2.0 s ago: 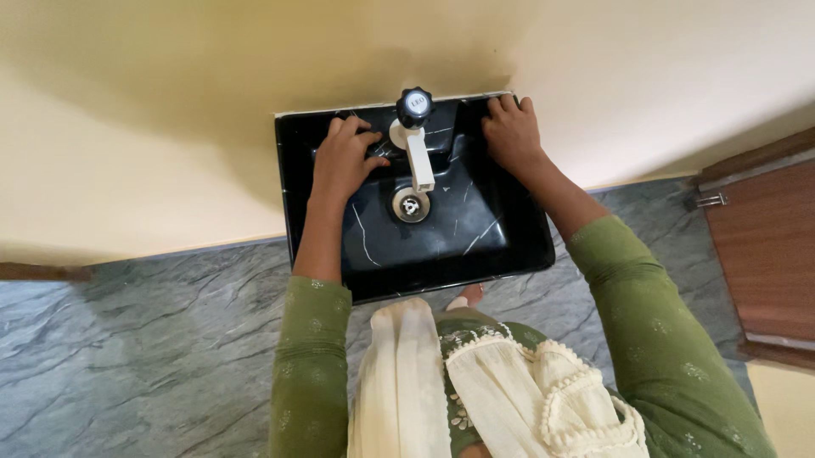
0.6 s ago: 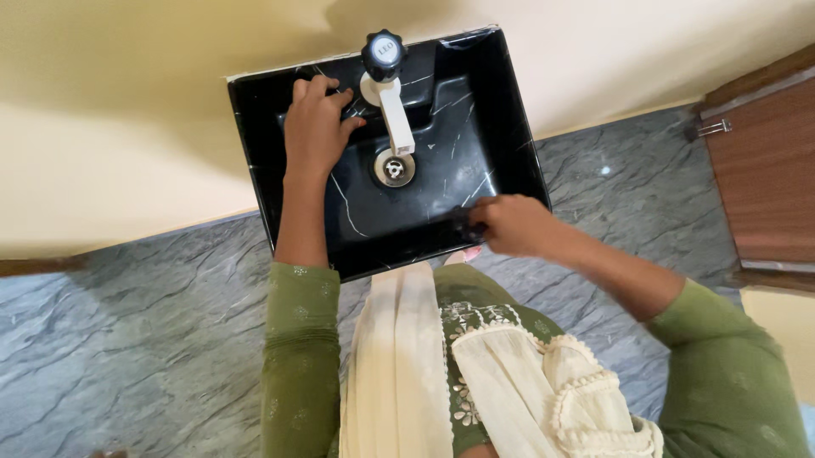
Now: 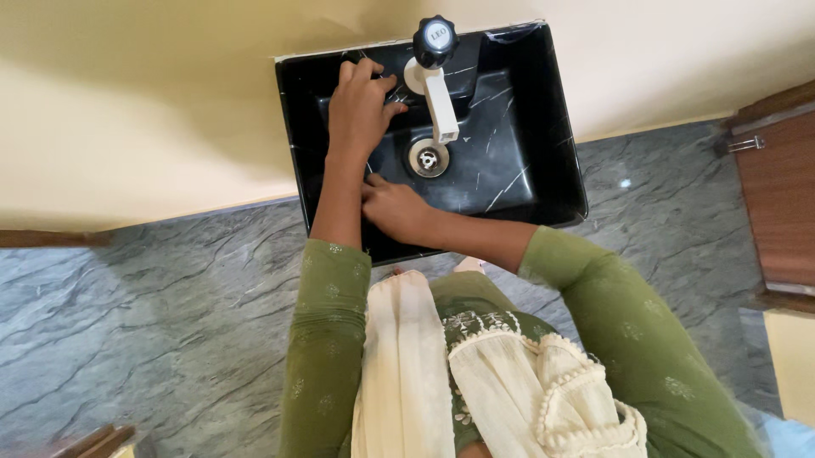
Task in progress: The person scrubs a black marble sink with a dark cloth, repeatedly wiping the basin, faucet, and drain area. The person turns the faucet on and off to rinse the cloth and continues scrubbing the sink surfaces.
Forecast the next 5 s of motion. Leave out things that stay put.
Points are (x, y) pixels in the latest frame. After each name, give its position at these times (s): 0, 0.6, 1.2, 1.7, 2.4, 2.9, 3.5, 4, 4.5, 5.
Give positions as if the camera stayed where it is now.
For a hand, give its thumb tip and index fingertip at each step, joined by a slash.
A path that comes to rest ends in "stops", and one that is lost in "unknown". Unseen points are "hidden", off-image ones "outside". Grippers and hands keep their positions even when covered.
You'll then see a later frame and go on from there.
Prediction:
dark cloth: (489, 209) (475, 197) (371, 159) (356, 104) (399, 155) (349, 97) (406, 185) (406, 36) (412, 71) (521, 9)
left hand: (401, 111)/(394, 81) (368, 109)/(358, 93) (423, 184)/(398, 147) (392, 131)/(362, 89) (432, 192)/(412, 158) (367, 136)/(357, 99) (389, 194)/(408, 183) (426, 65)/(430, 46) (409, 100)/(418, 76) (416, 27)/(413, 0)
right hand: (373, 214)/(359, 208) (495, 205)/(469, 196) (512, 56)/(513, 50) (505, 63)/(508, 57) (474, 95)/(476, 88) (492, 80)/(493, 75) (504, 89)/(507, 81) (523, 76)/(524, 70) (519, 74)/(526, 56) (517, 44)/outside

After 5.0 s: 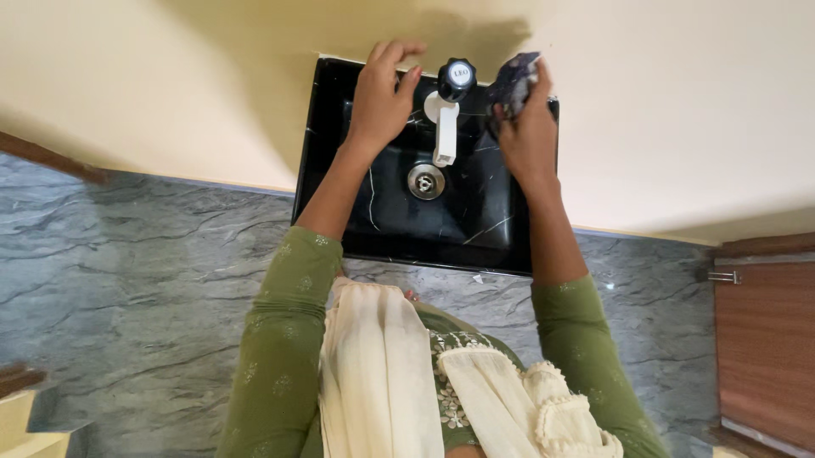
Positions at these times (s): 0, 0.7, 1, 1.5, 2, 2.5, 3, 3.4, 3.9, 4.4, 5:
dark cloth: (512, 84) (472, 129) (429, 151) (422, 176) (404, 216) (429, 172) (391, 207) (419, 174) (401, 218) (400, 172) (457, 219)
left hand: (419, 69)/(422, 47) (411, 129)/(409, 91) (409, 109)/(411, 95) (407, 101)/(407, 95) (409, 138)/(411, 99) (407, 137)/(410, 99) (407, 139)/(410, 99) (409, 138)/(411, 97) (410, 134)/(411, 94) (411, 138)/(413, 98) (406, 133)/(409, 92)
right hand: (502, 110)/(542, 67) (476, 146)/(467, 118) (452, 165)/(438, 154) (441, 179)/(431, 169) (419, 229)/(404, 210) (448, 183)/(448, 178) (408, 220)/(395, 204) (434, 180)/(430, 171) (419, 230)/(412, 223) (416, 183)/(412, 171) (467, 231)/(459, 225)

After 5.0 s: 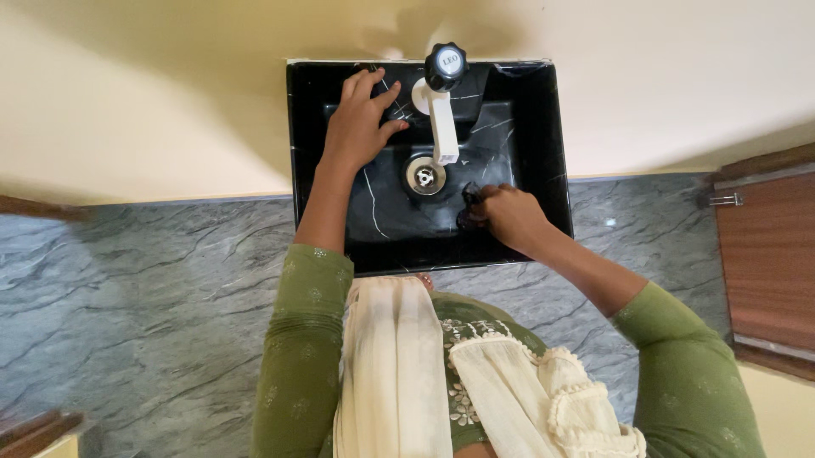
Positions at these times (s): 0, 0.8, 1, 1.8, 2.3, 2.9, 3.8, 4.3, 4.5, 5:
dark cloth: (471, 207) (471, 189) (494, 223) (462, 207) (524, 103) (517, 222) (497, 226) (339, 167) (330, 127) (370, 221)
left hand: (404, 130)/(399, 87) (405, 130)/(400, 88) (405, 128)/(400, 87) (403, 125)/(400, 84) (412, 125)/(409, 85) (294, 65)/(272, 61) (319, 138)/(292, 115) (309, 153)/(302, 132) (309, 152)/(300, 131) (318, 208)/(291, 175)
right hand: (484, 217)/(475, 212) (492, 195)/(474, 192) (519, 222)/(501, 227) (482, 211)/(465, 209) (526, 105)/(533, 106) (525, 231)/(522, 225) (506, 230)/(489, 226) (351, 171)/(337, 168) (341, 137)/(327, 124) (389, 227)/(371, 223)

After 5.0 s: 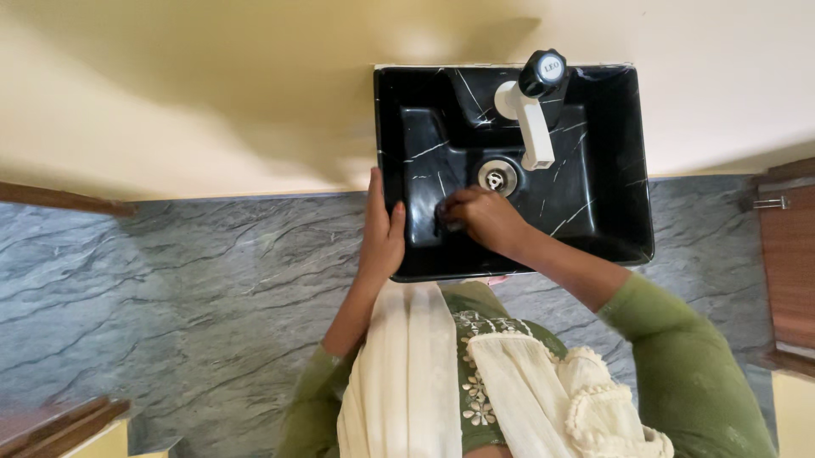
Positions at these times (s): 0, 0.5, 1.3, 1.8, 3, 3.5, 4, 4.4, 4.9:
dark cloth: (447, 216) (396, 128) (392, 224) hidden (482, 228) (441, 219) (480, 159) (548, 182) (566, 158)
left hand: (401, 202)/(375, 169) (370, 222)/(359, 199) (343, 260)/(358, 203) (364, 246)/(377, 204) (418, 198)/(381, 167) (470, 95)/(459, 88) (459, 93)/(454, 78) (468, 92)/(456, 68) (475, 96)/(458, 65)
right hand: (466, 223)/(448, 219) (410, 135)/(400, 128) (403, 237)/(394, 235) (413, 158)/(398, 145) (510, 232)/(481, 224) (455, 230)/(437, 222) (495, 164)/(492, 153) (547, 186)/(556, 169) (569, 173)/(570, 155)

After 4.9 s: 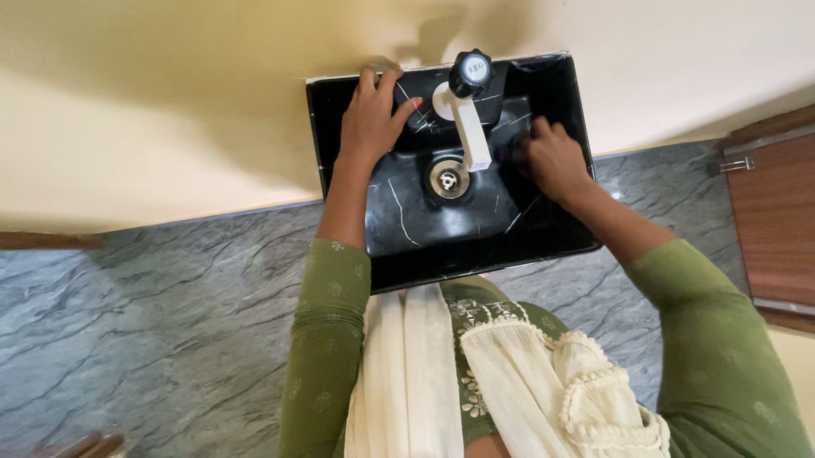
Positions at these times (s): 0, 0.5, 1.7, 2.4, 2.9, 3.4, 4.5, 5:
dark cloth: (520, 153) (490, 149) (517, 177) (378, 266) (565, 235) (416, 271) (471, 225) (487, 183)
left hand: (419, 102)/(398, 73) (431, 120)/(388, 69) (415, 141)/(389, 66) (421, 123)/(390, 69) (419, 130)/(396, 74) (413, 151)/(395, 77) stops
right hand: (524, 167)/(523, 150) (488, 161)/(485, 144) (536, 183)/(534, 174) (396, 274)/(381, 267) (589, 240)/(572, 237) (442, 274)/(425, 270) (502, 230)/(480, 223) (500, 183)/(480, 170)

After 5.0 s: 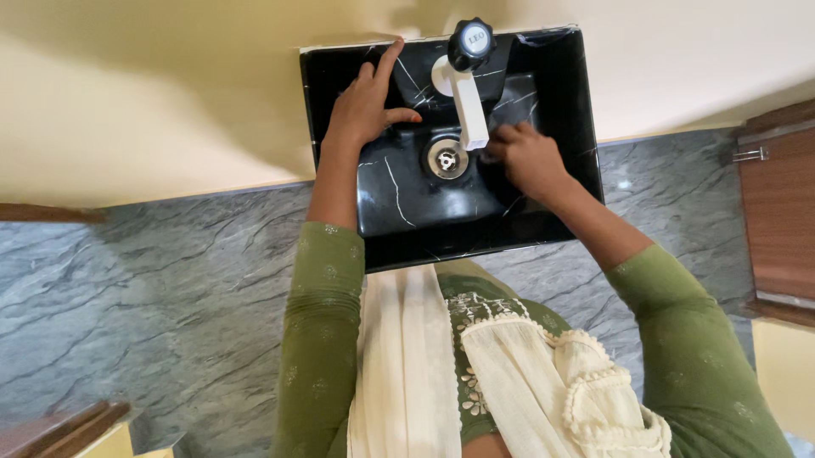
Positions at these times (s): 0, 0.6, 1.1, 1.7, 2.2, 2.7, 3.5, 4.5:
dark cloth: (492, 158) (520, 64) (545, 78) (560, 187) (491, 30) (494, 114) (523, 51) (377, 112)
left hand: (418, 125)/(397, 40) (417, 129)/(399, 45) (420, 124)/(402, 41) (423, 118)/(400, 37) (418, 116)/(398, 36) (420, 122)/(399, 39) (419, 119)/(401, 36) (310, 18)/(359, 24)
right hand: (505, 158)/(486, 144) (515, 91)/(520, 74) (559, 88)/(553, 85) (573, 200)/(567, 192) (489, 51)/(489, 33) (501, 132)/(486, 122) (510, 75)/(518, 58) (388, 149)/(379, 109)

